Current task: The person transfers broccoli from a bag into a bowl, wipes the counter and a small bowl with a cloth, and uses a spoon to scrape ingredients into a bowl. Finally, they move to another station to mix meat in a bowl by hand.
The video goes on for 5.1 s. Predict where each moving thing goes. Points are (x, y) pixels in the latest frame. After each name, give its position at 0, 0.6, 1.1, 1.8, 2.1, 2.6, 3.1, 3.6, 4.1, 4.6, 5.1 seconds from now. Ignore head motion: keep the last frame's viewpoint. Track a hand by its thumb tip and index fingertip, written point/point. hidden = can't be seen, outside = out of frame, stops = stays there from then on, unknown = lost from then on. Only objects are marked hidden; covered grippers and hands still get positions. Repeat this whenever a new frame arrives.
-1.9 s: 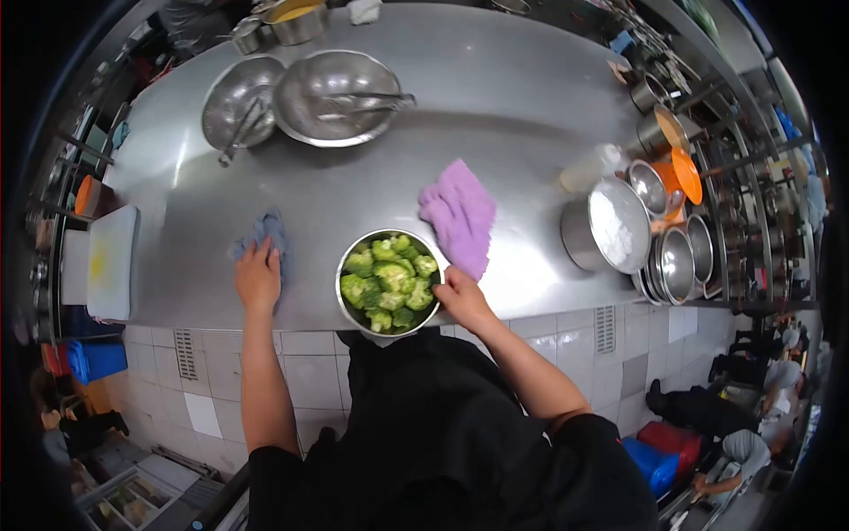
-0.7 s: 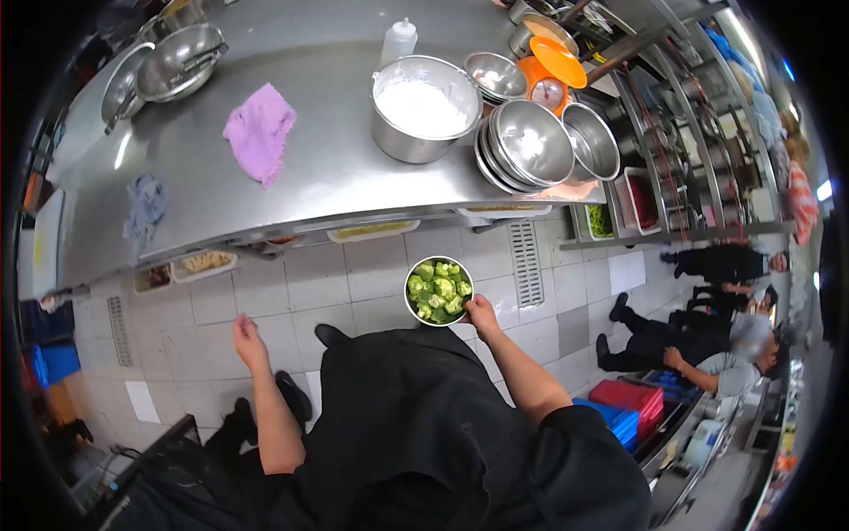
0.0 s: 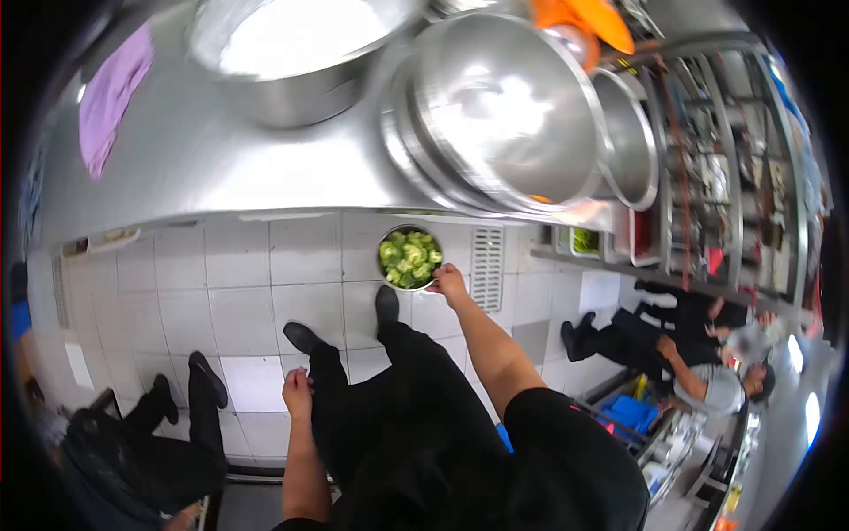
steel pot of broccoli: (409, 258) (400, 203) hidden hidden hidden hidden hidden hidden hidden hidden hidden
left hand: (300, 365)/(305, 368) (327, 325)/(327, 328) (304, 350)/(298, 369) (304, 349)/(309, 356) (307, 390)/(310, 395) (324, 362)/(322, 348) (332, 367)/(328, 354) (336, 368)/(331, 360) (337, 363)/(335, 357) (362, 298)/(361, 300) (473, 259)/(466, 257)
right hand: (432, 268)/(434, 267) (413, 209)/(412, 207) (436, 321)/(444, 327) (484, 337)/(479, 335) (488, 298)/(479, 288) (500, 323)/(498, 327) (499, 319)/(494, 320) (507, 319)/(502, 325) (496, 321)/(493, 325) (594, 272)/(590, 270) (700, 223)/(697, 223)

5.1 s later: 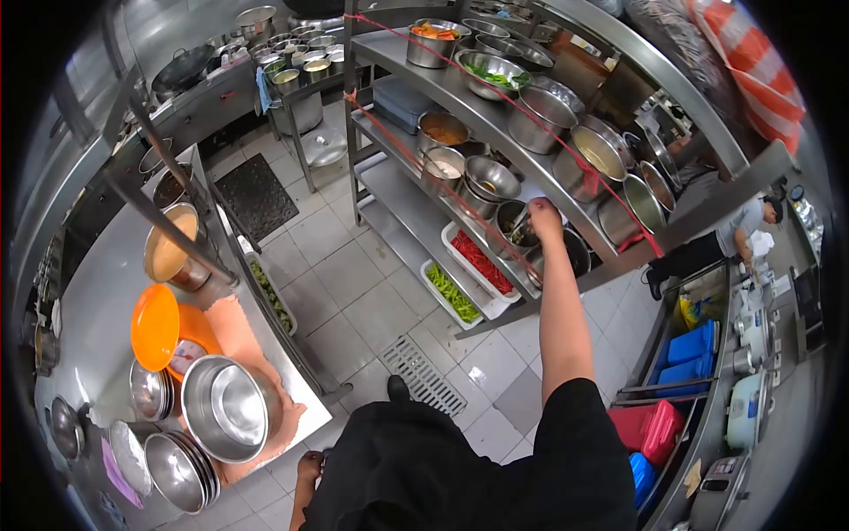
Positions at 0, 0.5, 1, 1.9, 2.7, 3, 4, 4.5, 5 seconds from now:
steel pot of dark beans in oil: (516, 224) (518, 230) (519, 231) (256, 519) outside outside (93, 489) stops
metal spoon: hidden (521, 225) (529, 222) (247, 503) outside outside (88, 481) stops
small steel bowl: (147, 389) (147, 389) (147, 389) (147, 389) (168, 352) (127, 366) (153, 524) (118, 495) (114, 490)
left hand: (322, 452)/(320, 451) (323, 452)/(323, 451) (319, 441)/(319, 444) outside/(232, 528) outside outside unknown
right hand: (529, 197)/(530, 199) (531, 212)/(537, 204) (543, 216)/(547, 215) (239, 493)/(238, 482) (151, 341)/(151, 331) (109, 346)/(109, 333) (145, 516)/(148, 509) (119, 490)/(122, 486) (123, 477)/(121, 474)

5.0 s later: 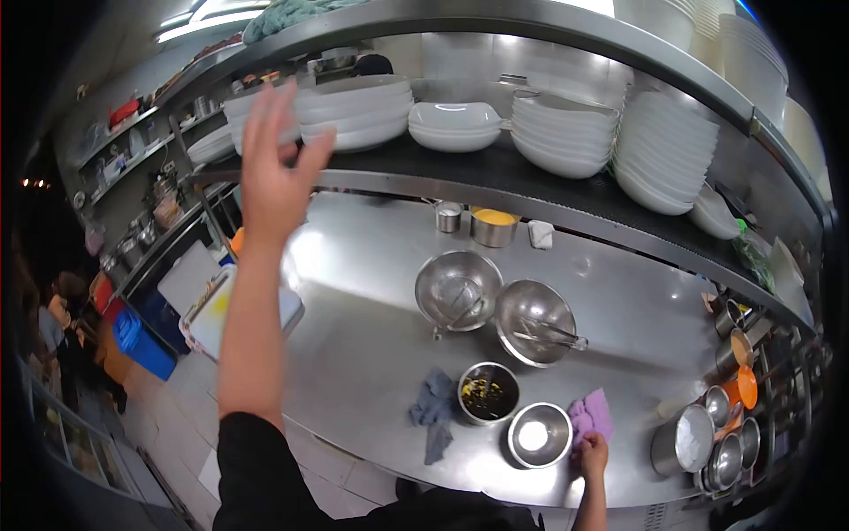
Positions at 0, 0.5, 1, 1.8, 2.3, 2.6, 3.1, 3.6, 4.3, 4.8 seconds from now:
small steel bowl: (540, 435) (540, 435) (541, 436) (543, 436) (540, 451) (538, 453) (541, 453) (551, 435) stops
green cloth: (295, 15) (407, 165) (559, 426) (549, 416) (541, 450) (574, 457) (553, 452) (564, 453) (429, 374) hidden
left hand: (327, 130)/(293, 86) (303, 19)/(310, 31) (533, 438)/(553, 400) (514, 434)/(512, 430) (518, 438)/(520, 442) (526, 438)/(521, 444) (522, 433)/(514, 433) (524, 424)/(515, 428) (401, 372)/(401, 350) outside
right hand: (584, 437)/(584, 434) (601, 463)/(604, 458) (546, 435)/(570, 405) (527, 439)/(543, 411) (527, 442)/(535, 442) (580, 442)/(583, 436) (534, 445)/(543, 442) (584, 455)/(576, 448) (498, 461)/(509, 430) (480, 480)/(484, 465)

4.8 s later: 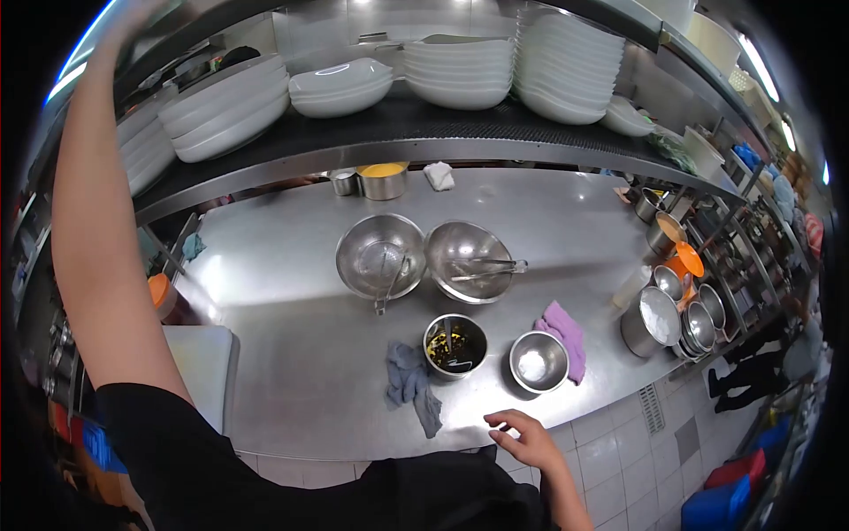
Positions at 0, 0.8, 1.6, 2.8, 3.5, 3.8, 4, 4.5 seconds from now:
green cloth: hidden hidden hidden hidden hidden (142, 31) (166, 14) (92, 210)
small steel bowl: (667, 284) (667, 284) (667, 284) (417, 445) (333, 406) stops
right hand: (495, 431)/(490, 415) (619, 366)/(617, 355) (681, 284)/(681, 288) (464, 423)/(458, 405) unknown

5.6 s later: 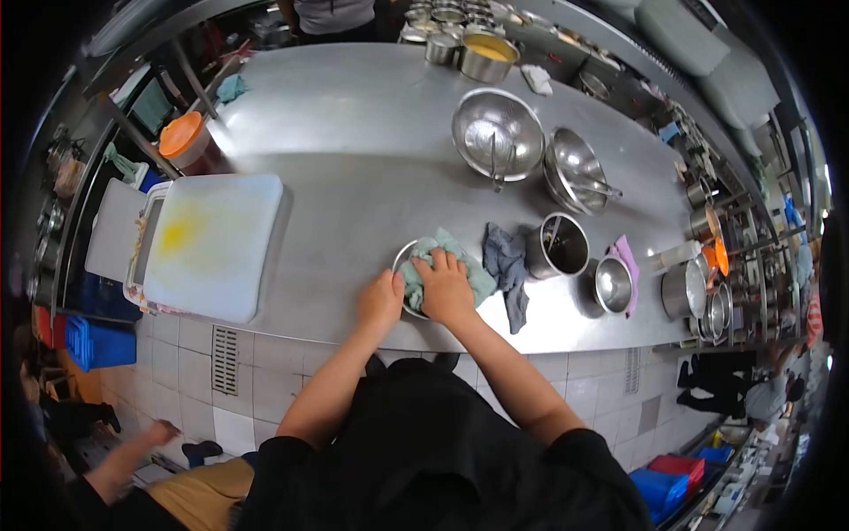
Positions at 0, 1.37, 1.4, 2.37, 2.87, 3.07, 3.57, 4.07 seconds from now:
steel pot of dark beans in oil: (558, 246) (558, 246) (558, 246) (558, 246) (558, 246) (558, 246) (564, 249) (525, 227)
metal spoon: (553, 234) (553, 234) (553, 234) (553, 234) (553, 234) (546, 228) (575, 264) (549, 225)
green cloth: (446, 269) (468, 282) (489, 280) hidden hidden hidden hidden hidden
small steel bowl: (424, 279) (424, 262) (423, 261) (411, 261) stops
left hand: (400, 277)/(391, 287) (398, 252)/(388, 263) (394, 250)/(384, 262) unknown
right hand: (429, 289)/(418, 259) (465, 271)/(450, 254) (485, 265)/(469, 245) (513, 325)/(523, 289) (576, 242)/(578, 239) (549, 224)/(551, 227) (583, 271)/(580, 270) (555, 235)/(558, 212)

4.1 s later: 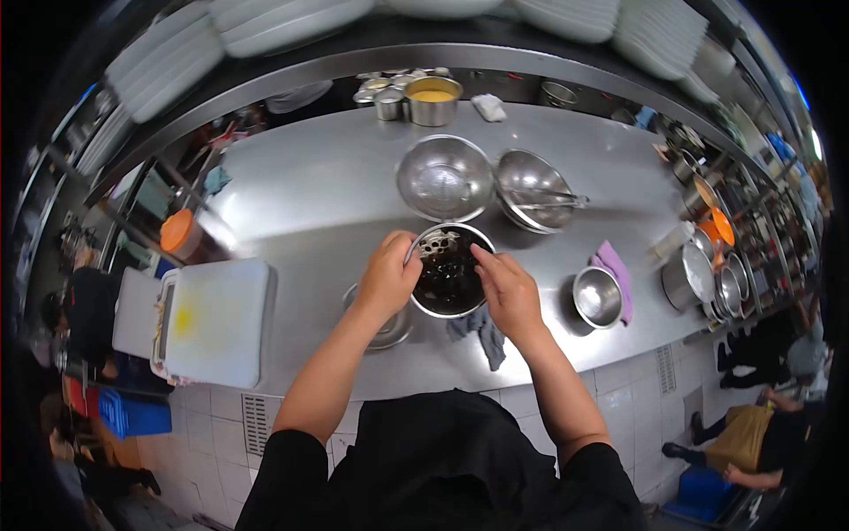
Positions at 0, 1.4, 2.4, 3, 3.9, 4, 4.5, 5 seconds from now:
steel pot of dark beans in oil: (450, 271) (356, 270) (355, 267) (362, 268) (367, 271) (364, 269) (368, 274) (357, 277)
metal spoon: (468, 263) (367, 294) (370, 289) (377, 301) (380, 300) stops
left hand: (416, 249)/(414, 242) (333, 277)/(328, 282) (336, 278)/(328, 281) (340, 278)/(332, 281) (345, 279)/(336, 283) (343, 278)/(334, 282) (346, 282)/(338, 285) (330, 274)/(322, 276)
right hand: (481, 270)/(475, 248) (382, 301)/(375, 287) (386, 293)/(378, 279) (395, 287)/(390, 272) (401, 302)/(392, 292) (407, 312)/(397, 302) (404, 295)/(397, 282) (411, 319)/(402, 304)

